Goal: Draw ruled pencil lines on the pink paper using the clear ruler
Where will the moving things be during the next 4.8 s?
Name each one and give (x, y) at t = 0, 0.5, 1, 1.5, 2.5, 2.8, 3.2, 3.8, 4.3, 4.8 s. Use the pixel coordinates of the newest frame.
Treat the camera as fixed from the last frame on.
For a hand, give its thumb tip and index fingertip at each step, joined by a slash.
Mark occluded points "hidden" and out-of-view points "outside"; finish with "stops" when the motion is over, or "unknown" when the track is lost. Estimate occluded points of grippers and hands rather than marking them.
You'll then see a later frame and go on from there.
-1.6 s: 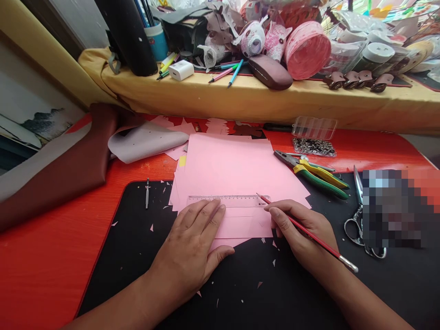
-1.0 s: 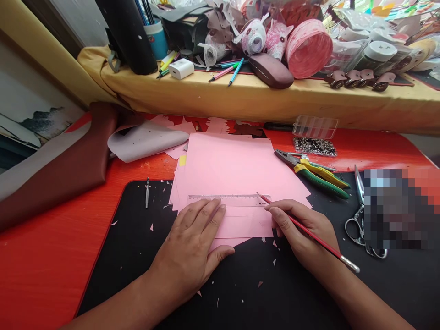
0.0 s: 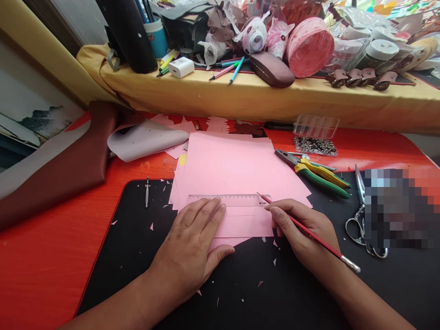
red pencil: (308, 232) (308, 232) (308, 231) (308, 231) (307, 231) (308, 231) (308, 232) (307, 230) (305, 210) (233, 179)
clear ruler: (229, 200) (229, 200) (229, 200) (229, 200) (229, 201) (229, 201) (229, 201) (229, 200) (228, 202) (213, 198)
right hand: (270, 205)/(265, 213) (270, 206)/(265, 213) (270, 206)/(264, 213) (271, 206)/(265, 213) (270, 206)/(264, 213) (270, 206)/(265, 213) (270, 206)/(264, 213) (270, 204)/(266, 213) (269, 189)/(264, 202) (205, 166)/(212, 192)

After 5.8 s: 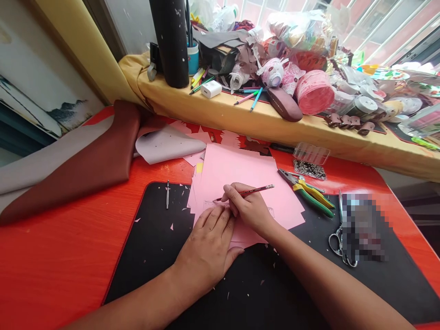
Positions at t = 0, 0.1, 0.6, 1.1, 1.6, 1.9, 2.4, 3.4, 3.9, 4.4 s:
red pencil: (243, 192) (243, 192) (251, 198) (295, 202) (298, 205) (306, 208) (311, 221) (276, 243) (281, 243) (271, 249)
clear ruler: (223, 205) (223, 205) (228, 206) (239, 208) (239, 209) (241, 209) (244, 230) (228, 244) (224, 238) (220, 234)
stack of pink paper: (241, 182) (241, 182) (241, 182) (241, 182) (241, 182) (241, 182) (241, 182) (247, 205) (247, 207) (248, 203)
left hand: (246, 244)/(236, 213) (245, 245)/(236, 213) (243, 242)/(237, 213) (241, 241)/(237, 213) (240, 241)/(238, 213) (241, 242)/(239, 214) (237, 235)/(235, 206) (229, 225)/(225, 201) stops
right hand: (222, 184)/(224, 202) (222, 184)/(223, 202) (230, 192)/(230, 208) (275, 190)/(270, 209) (280, 192)/(274, 211) (287, 193)/(276, 209) (293, 205)/(279, 213) (259, 232)/(252, 227) (264, 232)/(255, 225) (253, 240)/(246, 233)

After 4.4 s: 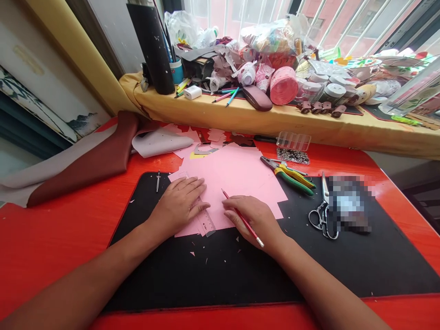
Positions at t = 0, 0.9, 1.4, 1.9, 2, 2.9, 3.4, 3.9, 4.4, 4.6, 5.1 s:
red pencil: (243, 218) (245, 210) (241, 217) (242, 215) (241, 216) (243, 211) (234, 216) (226, 213) stops
clear ruler: (203, 213) (196, 204) (192, 192) (192, 190) (193, 188) (185, 196) stops
left hand: (209, 203)/(208, 186) (209, 205)/(213, 191) (205, 198)/(209, 184) (202, 197)/(208, 190) (202, 197)/(208, 187) (190, 184)/(196, 185) stops
right hand: (226, 211)/(221, 206) (233, 204)/(227, 196) (229, 207)/(223, 201) (230, 207)/(223, 199) (229, 207)/(223, 201) (230, 202)/(224, 199) (210, 206)/(207, 224) (206, 204)/(201, 218) stops

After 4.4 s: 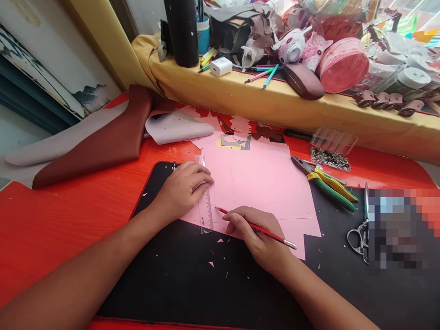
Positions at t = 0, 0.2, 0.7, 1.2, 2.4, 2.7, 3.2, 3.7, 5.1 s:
red pencil: (256, 227) (255, 228) (255, 228) (256, 229) (266, 225) (264, 223) (272, 226) (301, 225) (284, 231)
clear ruler: (204, 194) (205, 195) (205, 195) (205, 194) (205, 197) (207, 194) (214, 200) (232, 208) (235, 217)
left hand: (207, 181)/(212, 184) (207, 181)/(213, 185) (207, 181)/(213, 185) (206, 182)/(213, 185) (208, 181)/(214, 185) (209, 180)/(212, 179) (207, 206)/(213, 194) (230, 226)/(230, 207) (229, 245)/(231, 223)
right hand: (231, 213)/(224, 228) (231, 213)/(224, 228) (230, 213)/(225, 230) (231, 214)/(224, 227) (243, 208)/(231, 218) (243, 207)/(230, 220) (253, 207)/(238, 218) (285, 202)/(261, 208) (260, 211)/(246, 217)

